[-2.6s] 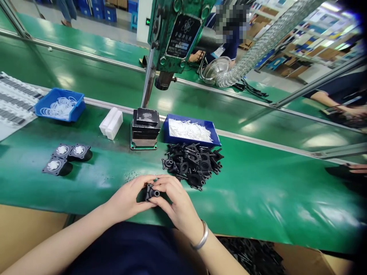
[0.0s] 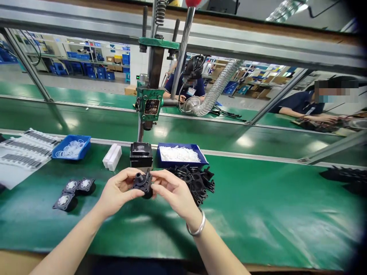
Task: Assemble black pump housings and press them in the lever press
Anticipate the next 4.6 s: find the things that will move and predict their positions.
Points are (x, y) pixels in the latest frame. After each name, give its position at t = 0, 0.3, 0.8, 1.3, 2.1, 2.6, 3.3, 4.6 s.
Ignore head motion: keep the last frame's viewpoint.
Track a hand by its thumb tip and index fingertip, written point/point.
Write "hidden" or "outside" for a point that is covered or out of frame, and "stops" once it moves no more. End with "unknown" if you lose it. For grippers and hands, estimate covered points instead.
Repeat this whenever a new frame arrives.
black pump cover with nozzles: (143, 180) (146, 177) (148, 181) (146, 181) (147, 181) (145, 176) (146, 178) (150, 187)
black cylindrical pump housing: (146, 190) (149, 187) (150, 189) (148, 187) (148, 187) (145, 188) (145, 188) (143, 198)
left hand: (144, 192)/(142, 178) (147, 188)/(145, 177) (150, 189)/(149, 180) (147, 188)/(147, 176) (145, 189)/(148, 177) (142, 173)/(145, 174) (142, 174)/(148, 177) (148, 182)/(152, 182)
right hand: (152, 188)/(150, 175) (153, 184)/(152, 177) (159, 183)/(153, 179) (156, 182)/(155, 184) (153, 183)/(154, 187) (152, 185)/(153, 185) (148, 192)/(150, 177) (154, 192)/(152, 199)

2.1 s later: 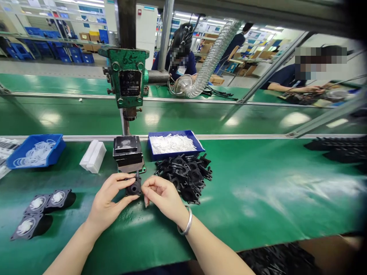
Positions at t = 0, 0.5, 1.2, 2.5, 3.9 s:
black cylindrical pump housing: (135, 192) (133, 194) (132, 195) (131, 207) (138, 198)
left hand: (133, 194)/(134, 181) (127, 177)/(133, 175) (128, 176)/(136, 178) (136, 187)/(142, 183) (137, 202)/(138, 182)
right hand: (141, 188)/(144, 191) (141, 190)/(142, 189) (137, 200)/(137, 180) (144, 198)/(142, 207) (137, 199)/(137, 180)

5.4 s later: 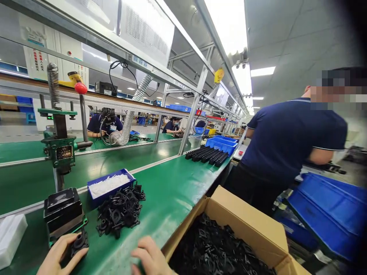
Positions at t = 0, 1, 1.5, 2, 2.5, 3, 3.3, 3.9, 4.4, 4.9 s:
black pump cover with nozzles: (79, 241) hidden hidden (173, 104) (161, 96) stops
black cylindrical pump housing: (80, 250) hidden hidden (173, 106) (162, 100) stops

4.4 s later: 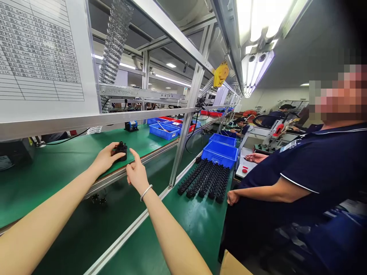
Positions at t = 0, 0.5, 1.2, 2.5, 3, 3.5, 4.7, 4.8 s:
yellow-handled cutting pliers: hidden hidden hidden (202, 129) (202, 129) (210, 177) hidden hidden
right hand: (129, 167)/(128, 151) (129, 167)/(128, 152) (143, 175)/(141, 169) (183, 248)/(182, 250) (209, 231)/(219, 226) (211, 178)/(210, 176) outside outside

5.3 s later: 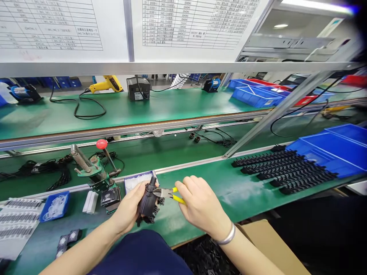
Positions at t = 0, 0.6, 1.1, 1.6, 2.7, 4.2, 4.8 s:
black pump cover with nozzles: (152, 189) (147, 188) (147, 188) (147, 186) (148, 185) (142, 192) (142, 189)
yellow-handled cutting pliers: (174, 195) (167, 194) (166, 196) (166, 193) (164, 187) (162, 213) (166, 205)
left hand: (146, 183)/(156, 185) (141, 183)/(152, 182) (143, 184)/(153, 184) (142, 181)/(152, 184) (143, 180)/(152, 182) (140, 198)/(142, 183) (141, 196)/(143, 181)
right hand: (184, 195)/(176, 190) (181, 194)/(176, 193) (178, 193)/(176, 194) (173, 190)/(173, 191) (172, 185)/(175, 186) (164, 221)/(154, 194) (167, 211)/(159, 187)

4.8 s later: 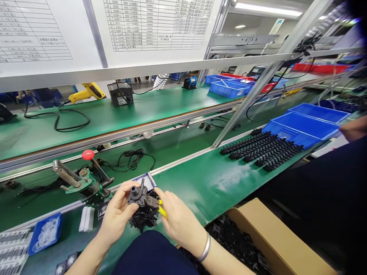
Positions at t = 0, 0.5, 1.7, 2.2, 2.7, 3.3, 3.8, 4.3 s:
black pump cover with nozzles: (137, 195) (140, 191) (141, 191) (142, 191) (141, 188) (141, 187) (144, 179) (180, 111)
black cylindrical pump housing: (140, 205) (142, 207) (140, 209) (139, 209) (139, 204) (139, 204) (145, 190) (180, 119)
yellow-handled cutting pliers: (159, 205) (166, 196) (162, 193) (162, 192) (162, 190) (161, 190) (204, 172) (242, 177)
left hand: (136, 202)/(137, 186) (134, 191)/(142, 184) (136, 188)/(147, 185) (137, 188)/(147, 187) (137, 184)/(147, 183) (136, 184)/(146, 182) (142, 183)/(144, 172) (185, 115)/(178, 108)
right hand: (165, 212)/(154, 189) (175, 198)/(164, 178) (176, 190)/(164, 178) (175, 191)/(166, 184) (174, 188)/(165, 179) (175, 188)/(166, 181) (196, 171)/(196, 166) (234, 176)/(234, 176)

